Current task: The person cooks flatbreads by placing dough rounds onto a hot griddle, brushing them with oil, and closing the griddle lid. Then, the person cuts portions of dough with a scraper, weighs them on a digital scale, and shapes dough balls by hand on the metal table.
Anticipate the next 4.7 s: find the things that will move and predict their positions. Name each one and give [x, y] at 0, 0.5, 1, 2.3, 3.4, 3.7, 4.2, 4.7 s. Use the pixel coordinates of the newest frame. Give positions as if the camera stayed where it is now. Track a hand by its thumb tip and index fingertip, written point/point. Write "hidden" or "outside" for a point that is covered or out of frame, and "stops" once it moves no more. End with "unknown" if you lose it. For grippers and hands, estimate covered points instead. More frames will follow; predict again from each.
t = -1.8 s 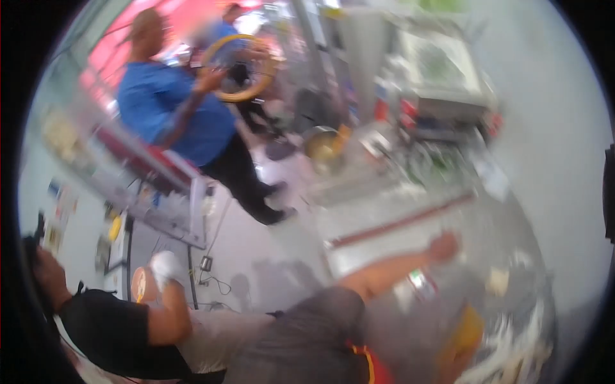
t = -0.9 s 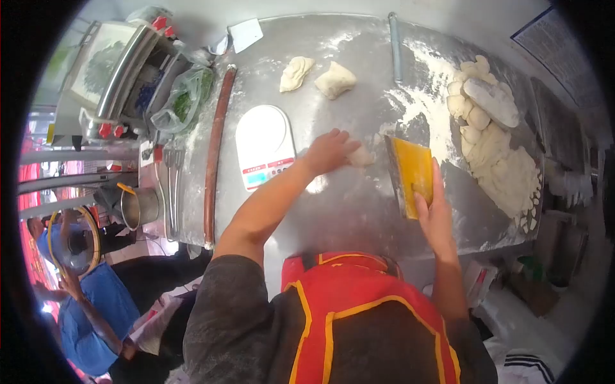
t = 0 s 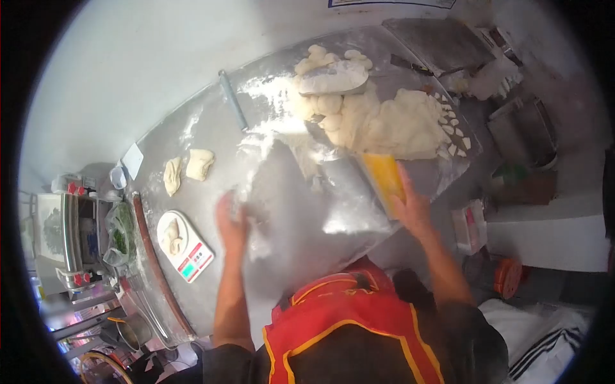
yellow dough scraper: [382, 180] [443, 143] [416, 151] [250, 235] [301, 222] [303, 222] [303, 222] [298, 218]
rounded dough portion: [174, 231] [174, 231] [174, 231] [166, 234] [256, 238] [256, 238] [257, 232] [180, 244]
left hand: [243, 209]/[229, 196] [384, 138]/[385, 118] [286, 219]/[284, 214] [175, 233]/[165, 229] [212, 260]/[207, 259] [242, 253]/[225, 248] [269, 242]/[243, 228] [176, 244]/[176, 240]
right hand: [394, 199]/[400, 167] [452, 153]/[456, 128] [425, 161]/[429, 133] [266, 243]/[252, 207] [316, 225]/[294, 203] stops

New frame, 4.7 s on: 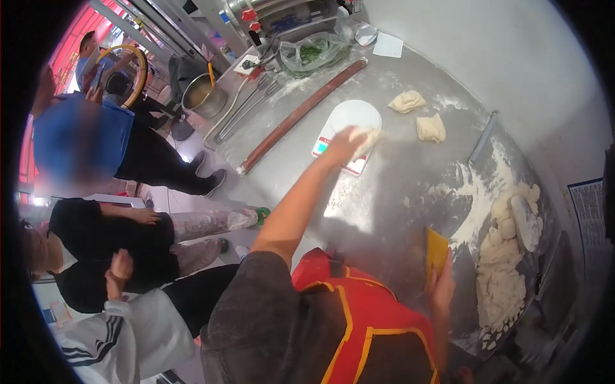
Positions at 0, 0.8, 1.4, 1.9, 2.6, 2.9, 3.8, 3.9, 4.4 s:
yellow dough scraper: [436, 254] hidden hidden [396, 163] [411, 150] [440, 180] [480, 357] [481, 359] [515, 325]
rounded dough portion: [363, 140] [357, 113] [351, 116] [351, 116] [362, 119] [361, 110] [413, 170] stops
left hand: [366, 138]/[363, 132] [366, 125]/[360, 105] [316, 146]/[311, 133] [295, 144]/[292, 137] [369, 125]/[366, 110] [374, 115]/[369, 107] [493, 306]/[507, 301] [488, 311]/[504, 306] [483, 323]/[491, 322]

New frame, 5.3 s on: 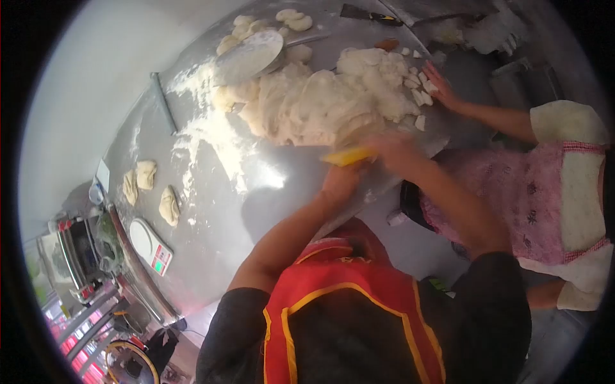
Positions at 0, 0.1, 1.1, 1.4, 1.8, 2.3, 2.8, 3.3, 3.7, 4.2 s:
yellow dough scraper: [349, 155] [377, 135] [279, 200] [245, 210] [257, 215] [243, 218] [236, 218] [237, 214] [245, 211] [253, 203]
lumpy oval dough portion: [357, 134] [355, 147] [219, 214] [176, 212] [185, 193] [181, 173] [179, 213] [189, 196] [208, 205] [222, 219]
left hand: [356, 176]/[368, 159] [351, 178]/[364, 163] [222, 222]/[211, 208] [175, 213]/[173, 204] [196, 192]/[183, 186] [189, 170]/[185, 165] [192, 213]/[182, 206] [199, 195]/[190, 186] [221, 207]/[212, 196] [228, 211]/[221, 205]
right hand: [381, 148]/[374, 134] [399, 151]/[395, 130] [292, 208]/[283, 171] [256, 217]/[245, 182] [265, 223]/[263, 187] [247, 229]/[243, 189] [247, 233]/[242, 192] [252, 232]/[250, 189] [262, 226]/[263, 183] [269, 214]/[267, 178]

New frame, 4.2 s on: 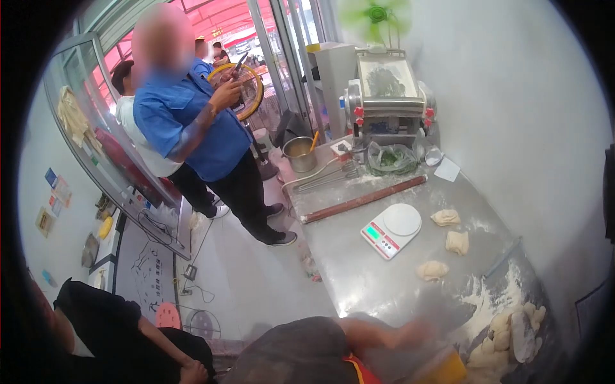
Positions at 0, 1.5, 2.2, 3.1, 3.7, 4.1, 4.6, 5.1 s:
yellow dough scraper: [443, 369] [434, 328] [430, 332] [421, 324] [432, 353] [410, 288] [414, 281] [424, 359]
white digital scale: [391, 230] [391, 230] [391, 230] [391, 230] [394, 229] [395, 237] [430, 203] [472, 196]
lumpy oval dough portion: [423, 331] [400, 211] [400, 211] [411, 212] [426, 302] stops
left hand: [430, 339]/[434, 332] [401, 258]/[404, 240] [374, 283]/[378, 275] [413, 224]/[409, 210] [382, 251]/[380, 236] [373, 229]/[370, 227] [410, 201]/[417, 197] [463, 200]/[466, 204]
right hand: [435, 382]/[460, 379] [420, 326]/[439, 320] [422, 333]/[439, 314] [422, 332]/[438, 314] [430, 355]/[445, 348] [401, 270]/[422, 262] [416, 262]/[437, 262] [428, 354]/[430, 359]

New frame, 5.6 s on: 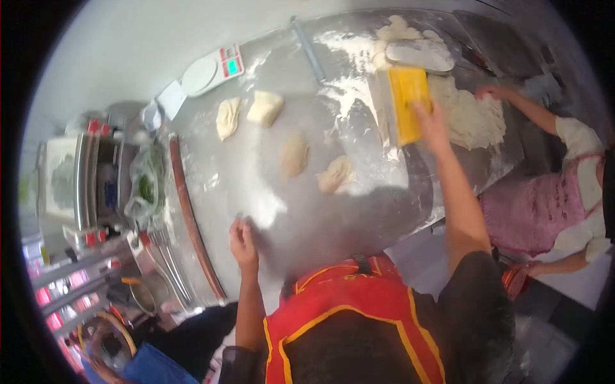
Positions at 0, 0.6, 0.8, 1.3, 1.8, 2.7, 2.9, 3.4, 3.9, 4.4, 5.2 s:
yellow dough scraper: [406, 105] [350, 50] stops
rounded dough portion: [294, 156] [294, 156] [294, 156] [294, 156] [294, 156] [244, 199] [290, 181] [290, 148] [284, 173] [275, 170] [277, 166]
lumpy oval dough portion: [335, 175] [327, 180] [325, 176] [246, 229] [265, 220] [243, 241] [243, 241] [238, 246] [239, 221] stops
left hand: [246, 225]/[239, 216] [233, 231]/[210, 230] [206, 245]/[193, 246] [233, 228]/[227, 219] [261, 196]/[258, 189] [244, 212]/[237, 194] [272, 201]/[259, 184] [217, 226]/[226, 226] [232, 202]/[220, 196] [263, 189]/[253, 176] [259, 168]/[267, 166]
right hand: [418, 102]/[423, 98] [336, 187]/[322, 168] [335, 184]/[327, 167] [253, 242]/[252, 215] [351, 156]/[361, 136] [314, 195]/[310, 172] [289, 173]/[287, 149] [280, 139]/[284, 120] [290, 178]/[286, 153] [287, 178]/[276, 164] [256, 174]/[257, 157]

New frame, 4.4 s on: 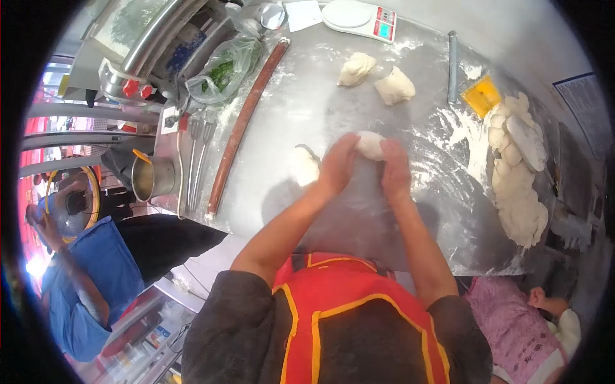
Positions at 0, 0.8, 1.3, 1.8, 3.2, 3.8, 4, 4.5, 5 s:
oblong folded dough portion: [356, 69] [356, 69] [356, 69] [356, 69] [356, 69] [356, 69] [356, 69] [362, 64] [386, 140]
squarish dough portion: [394, 87] [394, 87] [394, 87] [392, 86] [411, 158] [395, 138] [396, 130] [414, 50] [422, 57]
rounded dough portion: [370, 146] [374, 145] [378, 140] [319, 106] [314, 109] stops
left hand: [355, 157]/[354, 139] [370, 137]/[375, 140] [375, 141]/[369, 133] [312, 100]/[306, 89] [400, 149]/[397, 136] [399, 140]/[400, 126] [398, 137]/[403, 116] [369, 71]/[356, 59] [383, 132]/[390, 130]
right hand: [383, 162]/[384, 145] [356, 138]/[364, 124] [384, 148]/[393, 135] [395, 88]/[412, 81] [425, 156]/[435, 141] [399, 136]/[398, 126] [397, 133]/[401, 115] [410, 75]/[416, 55] [402, 168]/[413, 153]

